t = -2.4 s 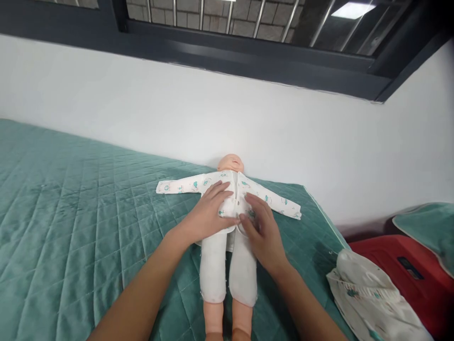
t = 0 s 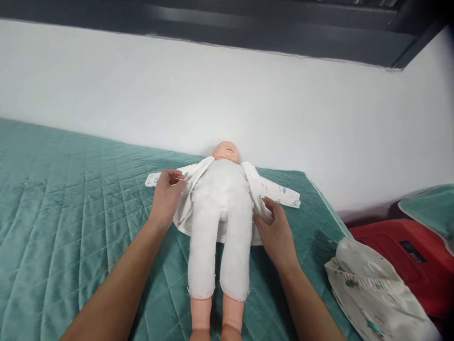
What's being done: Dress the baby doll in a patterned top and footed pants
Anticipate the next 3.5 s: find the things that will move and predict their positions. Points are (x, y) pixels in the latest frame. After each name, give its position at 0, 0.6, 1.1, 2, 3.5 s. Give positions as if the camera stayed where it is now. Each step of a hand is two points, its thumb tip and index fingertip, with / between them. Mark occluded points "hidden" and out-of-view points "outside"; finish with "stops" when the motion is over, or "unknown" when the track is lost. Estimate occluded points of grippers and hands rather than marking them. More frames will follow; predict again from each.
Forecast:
white patterned baby top: (199, 174) (198, 174) (198, 173) (187, 189) (187, 189)
white patterned baby pants: (376, 292) (376, 292) (376, 292) outside hidden
left hand: (186, 182)/(183, 175) (188, 202)/(187, 196) (186, 201)/(185, 196) outside unknown
right hand: (257, 213)/(263, 198) (266, 221)/(262, 198) (267, 228)/(258, 200) outside unknown

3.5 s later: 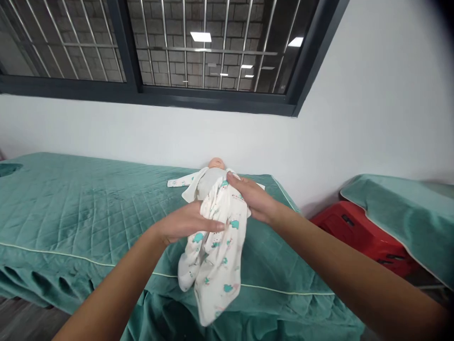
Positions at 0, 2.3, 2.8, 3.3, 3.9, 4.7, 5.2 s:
white patterned baby pants: (219, 242) (215, 264) (219, 251) (223, 224) (220, 209) (212, 210) (213, 210)
baby doll: (212, 178) (212, 178) (217, 191) (219, 186) (218, 178) (213, 179) (213, 179)
left hand: (223, 219)/(228, 206) (226, 234)/(227, 233) (233, 226)/(234, 225) (234, 203)/(233, 202) (229, 187)/(225, 190) (209, 195)/(207, 193) (211, 200)/(212, 199)
right hand: (224, 174)/(215, 187) (229, 237)/(225, 237) (235, 229)/(231, 224) unknown

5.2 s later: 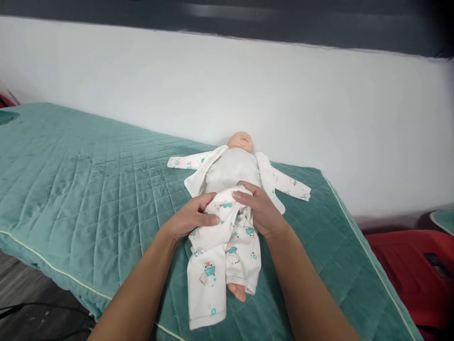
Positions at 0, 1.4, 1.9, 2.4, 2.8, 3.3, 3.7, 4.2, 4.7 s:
white patterned baby pants: (223, 241) (227, 249) (236, 292) (227, 289) (224, 285) (221, 274) (218, 252) (223, 238) (227, 236)
baby doll: (232, 175) (235, 178) (232, 186) (231, 186) (230, 184) (233, 177) stops
left hand: (222, 217)/(224, 208) (226, 208)/(226, 203) (208, 283)/(218, 265) (189, 290)/(187, 287) (197, 275)/(193, 277) unknown
right hand: (232, 193)/(237, 198) (224, 205)/(217, 199) (215, 242)/(215, 235) (209, 256)/(220, 243) (207, 250)/(217, 241) (217, 255)/(217, 238) (220, 233)/(222, 231) (226, 214)/(229, 216) (249, 208)/(251, 214)

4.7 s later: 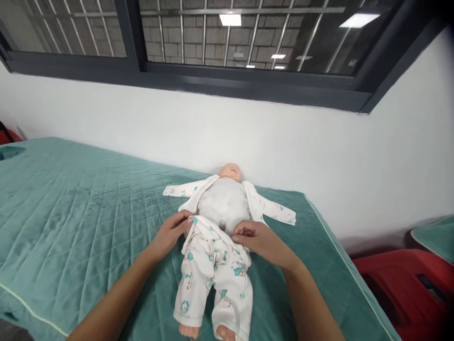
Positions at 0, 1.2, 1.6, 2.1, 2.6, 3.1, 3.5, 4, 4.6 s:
white patterned baby pants: (215, 265) (214, 250) (215, 255) (215, 254) (215, 254) (214, 253) (213, 252) (215, 251) (217, 248)
left hand: (192, 217)/(195, 223) (204, 197)/(198, 204) (200, 197)/(195, 206) (185, 207)/(181, 208) (192, 198)/(195, 195) (214, 209)/(210, 208) (201, 200)/(195, 203) (197, 215)/(199, 209) (203, 210)/(208, 210)
right hand: (234, 235)/(237, 241) (245, 211)/(249, 213) (241, 212)/(245, 215) (241, 211)/(245, 214) (241, 211)/(244, 215) (238, 213)/(241, 215) (238, 216)/(245, 222) (248, 229)/(247, 224) (247, 227)/(245, 222)

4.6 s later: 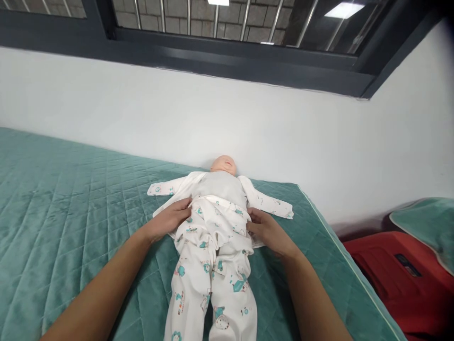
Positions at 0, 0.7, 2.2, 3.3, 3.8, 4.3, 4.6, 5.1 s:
white patterned baby pants: (214, 254) (214, 256) (215, 253) (216, 253) (218, 252) (224, 256) (223, 255) (222, 262)
left hand: (196, 212)/(202, 210) (205, 214)/(210, 202) (204, 212)/(208, 205) (205, 217)/(210, 201) (207, 214)/(209, 203) (193, 207)/(196, 205) (203, 206)/(205, 198) (211, 208)/(215, 206)
right hand: (246, 226)/(244, 221) (238, 227)/(233, 216) (243, 234)/(240, 237) (244, 221)/(246, 218) (240, 216)/(246, 215) unknown

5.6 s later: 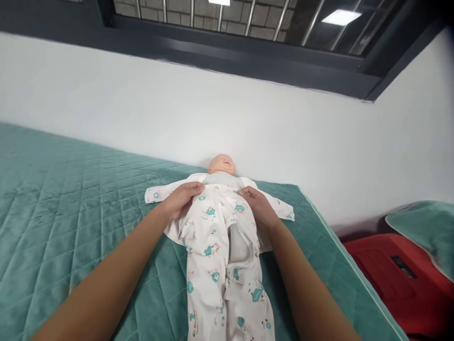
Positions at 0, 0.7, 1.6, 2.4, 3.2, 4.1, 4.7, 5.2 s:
left hand: (207, 187)/(204, 192) (198, 206)/(199, 202) (198, 206)/(200, 206) (209, 202)/(211, 199) (208, 206)/(211, 197) (201, 204)/(207, 200) (202, 186)/(205, 185) (219, 188)/(213, 190)
right hand: (239, 191)/(241, 197) (245, 210)/(247, 212) (246, 212)/(246, 211) (241, 210)/(234, 202) (239, 212)/(236, 209) unknown

